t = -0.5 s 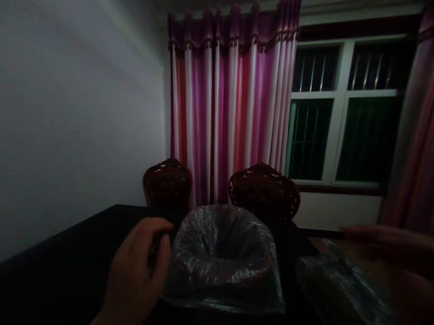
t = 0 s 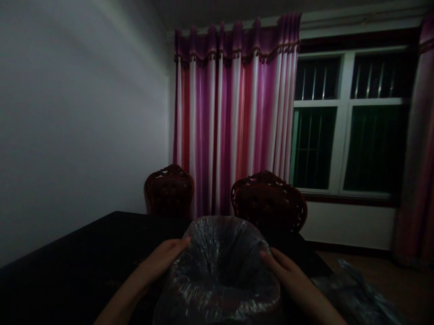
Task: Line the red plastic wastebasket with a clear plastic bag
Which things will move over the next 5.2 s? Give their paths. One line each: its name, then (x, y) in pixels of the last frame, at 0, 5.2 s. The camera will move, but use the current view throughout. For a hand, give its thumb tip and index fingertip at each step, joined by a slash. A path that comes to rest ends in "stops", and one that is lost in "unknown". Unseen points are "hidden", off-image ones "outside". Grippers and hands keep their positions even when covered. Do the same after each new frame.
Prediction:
red plastic wastebasket: (220, 278) (228, 269)
clear plastic bag: (220, 269) (228, 262)
left hand: (190, 237)/(196, 253) (176, 263)/(184, 267)

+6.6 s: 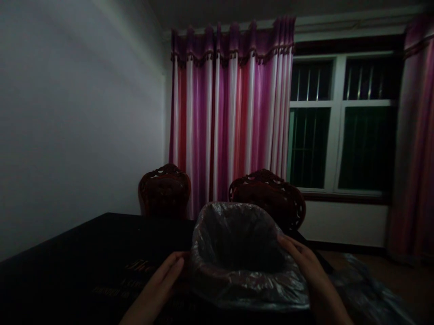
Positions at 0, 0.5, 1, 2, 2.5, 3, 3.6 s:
red plastic wastebasket: (243, 262) (234, 251) (229, 250) (231, 253) stops
clear plastic bag: (244, 255) (232, 238) (225, 240) stops
right hand: (278, 236)/(270, 233) (276, 228)/(262, 226) (280, 231)/(271, 235) (280, 265)/(271, 269) (286, 277)/(273, 278) (273, 278)/(277, 282) (270, 281)/(269, 281)

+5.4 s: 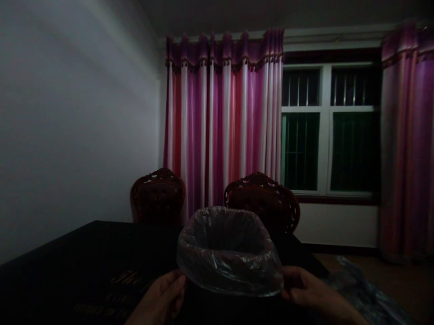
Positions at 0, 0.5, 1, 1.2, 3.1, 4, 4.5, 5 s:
left hand: (187, 274)/(189, 293) (197, 279)/(196, 286) (192, 282)/(194, 271) (185, 275)/(184, 271) unknown
right hand: (292, 302)/(272, 291) (285, 290)/(269, 279) (280, 293)/(264, 277) (276, 302)/(259, 273) (259, 270)/(252, 254) (272, 276)/(257, 267) (271, 273)/(273, 289) unknown

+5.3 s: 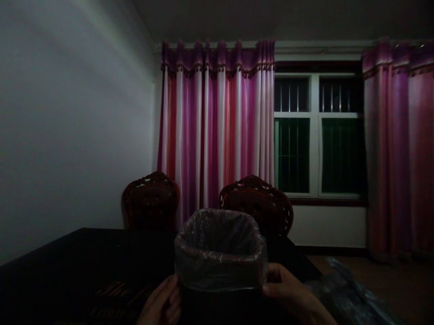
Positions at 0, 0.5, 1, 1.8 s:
left hand: (179, 278)/(174, 295) (179, 280)/(171, 298) (177, 278)/(171, 299) (183, 281)/(180, 276)
right hand: (265, 295)/(255, 283) (265, 294)/(260, 287) (264, 292)/(258, 283) (256, 284)/(246, 261)

